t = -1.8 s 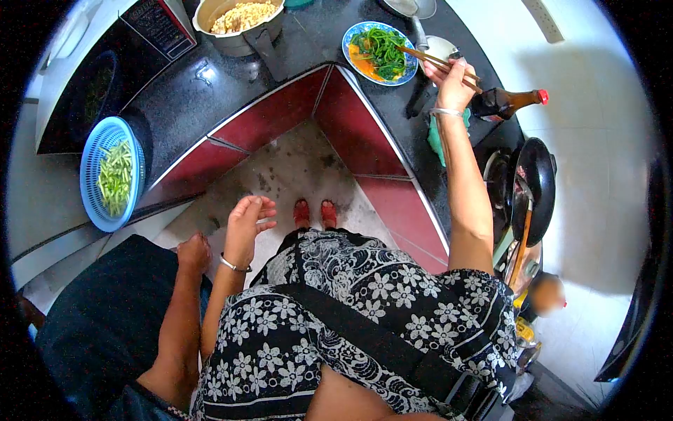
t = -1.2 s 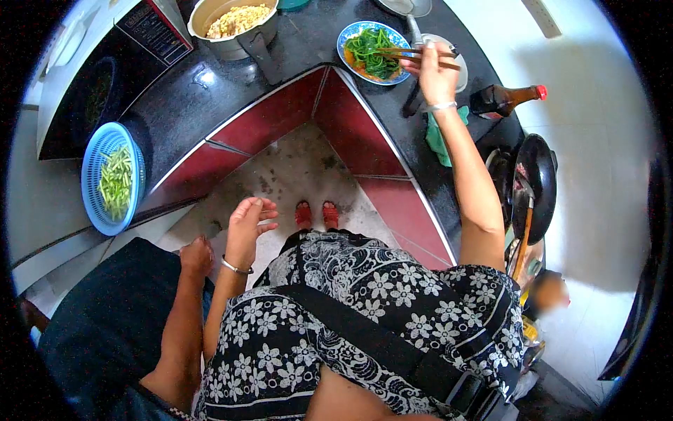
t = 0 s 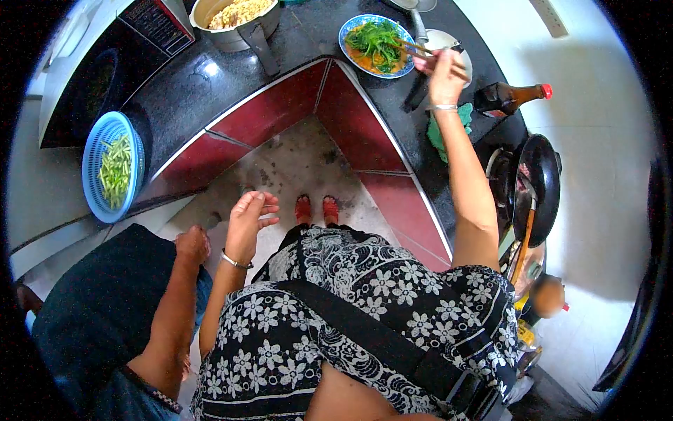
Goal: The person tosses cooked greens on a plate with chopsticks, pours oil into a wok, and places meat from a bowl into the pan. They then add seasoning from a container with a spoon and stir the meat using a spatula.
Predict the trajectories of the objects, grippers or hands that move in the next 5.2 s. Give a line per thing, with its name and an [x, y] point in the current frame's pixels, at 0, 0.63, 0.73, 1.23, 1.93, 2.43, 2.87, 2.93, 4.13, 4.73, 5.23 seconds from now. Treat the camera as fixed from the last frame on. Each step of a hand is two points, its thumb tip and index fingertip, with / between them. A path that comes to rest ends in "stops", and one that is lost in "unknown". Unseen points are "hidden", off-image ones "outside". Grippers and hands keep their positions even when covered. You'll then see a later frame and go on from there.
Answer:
wooden chopsticks: [431, 58] [440, 57] [435, 69] [434, 65] [421, 67] [538, 154] [478, 189] [477, 200] hidden hidden hidden
black wok with green handle: [536, 191] [536, 191] [536, 191] [536, 191] [536, 191] [536, 191] [536, 191] [536, 191] [536, 191] outside outside
wooden-handled metal spatula: [529, 226] [529, 226] [529, 226] [529, 226] [529, 226] [529, 226] [529, 226] [529, 226] [529, 226] hidden outside
pieces of pink meat: [524, 174] [524, 174] [524, 174] [524, 174] [524, 174] [524, 174] [524, 174] [524, 174] hidden hidden outside
left hand: [259, 194]/[268, 198] [263, 193]/[271, 197] [264, 193]/[273, 197] [262, 194]/[271, 198] [272, 193]/[279, 195] [264, 157]/[270, 163] [236, 162]/[239, 168] [240, 164]/[243, 171] [219, 150]/[226, 155] [203, 27]/[205, 29] [202, 19]/[204, 21]
right hand: [446, 51]/[433, 55] [476, 76]/[461, 69] [468, 81]/[454, 76] [451, 59]/[438, 59] [363, 72]/[366, 70] [401, 125]/[428, 110] [459, 203]/[466, 201] [461, 207]/[466, 205] [481, 170]/[494, 146] outside outside

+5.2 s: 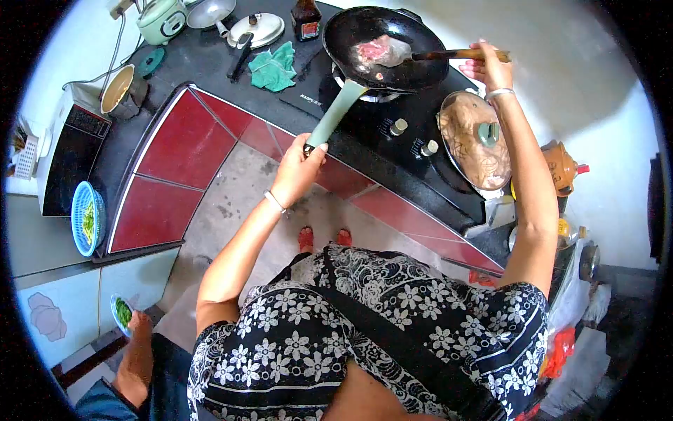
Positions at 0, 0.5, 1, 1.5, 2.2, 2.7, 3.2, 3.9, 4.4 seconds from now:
wooden-handled metal spatula: [442, 55] [448, 53] [425, 42] [419, 33] [416, 43] [419, 84] [468, 53] [465, 40] [420, 23]
pieces of pink meat: [373, 49] [379, 52] [362, 49] [370, 53] [374, 44] [369, 65] [376, 55] [375, 55] [369, 55]
left hand: [326, 147]/[320, 142] [327, 146]/[320, 138] [325, 150]/[316, 139] [295, 175]/[291, 161] [269, 204]/[268, 196] [263, 211]/[264, 206] [259, 217]/[261, 214] [261, 215]/[264, 212] [263, 214]/[265, 209]
right hand: [479, 41]/[469, 47] [483, 29]/[473, 42] [441, 63]/[440, 56] [425, 63]/[425, 54] [418, 75]/[413, 66] [446, 129]/[436, 120] [497, 30]/[490, 40] [480, 7]/[480, 22] outside/[457, 5]

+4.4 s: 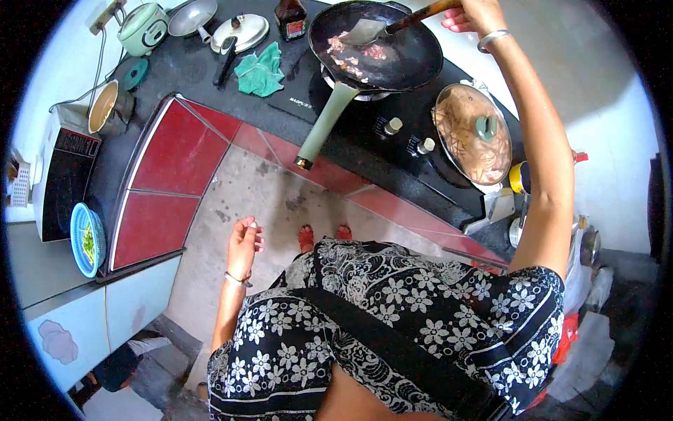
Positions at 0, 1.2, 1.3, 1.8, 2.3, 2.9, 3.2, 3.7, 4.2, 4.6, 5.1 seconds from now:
wooden-handled metal spatula: [408, 20] [230, 66] stops
pieces of pink meat: [354, 55] [267, 36] stops
blue seasoning container with white lid: hidden hidden hidden hidden [561, 299] [561, 299] [561, 299] [561, 275] [576, 292] [559, 321] [510, 354]
small white spoon: hidden hidden hidden hidden hidden hidden hidden hidden hidden [545, 304] [500, 322]
left hand: [253, 225]/[255, 220] [333, 204]/[336, 200] [336, 196]/[339, 192] [279, 215]/[282, 230] [315, 228]/[335, 238] [484, 302]/[484, 297] [538, 283]/[533, 282] [549, 269]/[543, 268] [557, 280]/[555, 282] [526, 309]/[524, 308] [467, 329]/[467, 327]
right hand: outside/[450, 1] [396, 156]/[397, 139] [419, 164]/[420, 155] [432, 182]/[427, 191] [345, 268]/[358, 245] [445, 362]/[448, 358] [456, 369]/[455, 368] [491, 358]/[489, 358] [534, 335]/[535, 333] [547, 308]/[550, 304] [509, 319]/[510, 319]

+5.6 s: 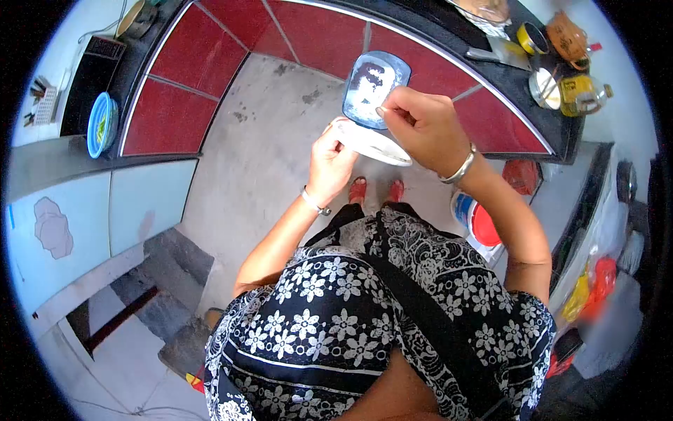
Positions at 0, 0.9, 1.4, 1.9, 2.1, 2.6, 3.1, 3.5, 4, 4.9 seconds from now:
blue seasoning container with white lid: [375, 99] outside outside outside outside outside outside outside outside outside
small white spoon: [376, 109] outside outside outside outside outside hidden hidden hidden hidden
left hand: [361, 142]/[360, 136] [363, 62]/[362, 60] [323, 43]/[325, 42] [300, 38]/[302, 40] [301, 39]/[303, 40] [295, 35]/[298, 36] [225, 8]/[234, 11] outside/[203, 3] [209, 7]/[214, 10] outside
right hand: [392, 110]/[399, 110] outside outside outside outside outside outside outside unknown

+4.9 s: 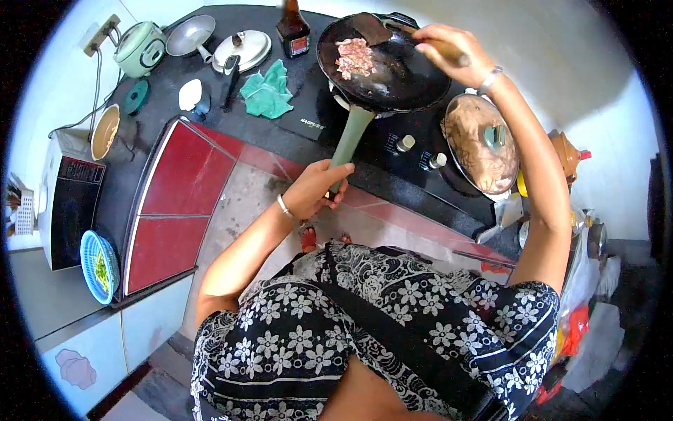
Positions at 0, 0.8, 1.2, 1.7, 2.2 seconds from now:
wooden-handled metal spatula: [412, 36] [420, 79] [383, 112] stops
pieces of pink meat: [354, 58] [373, 62] [383, 67] stops
right hand: [424, 49]/[421, 40] [431, 113]/[425, 101] [420, 134]/[422, 122] [399, 141]/[406, 137] [397, 139]/[406, 135]

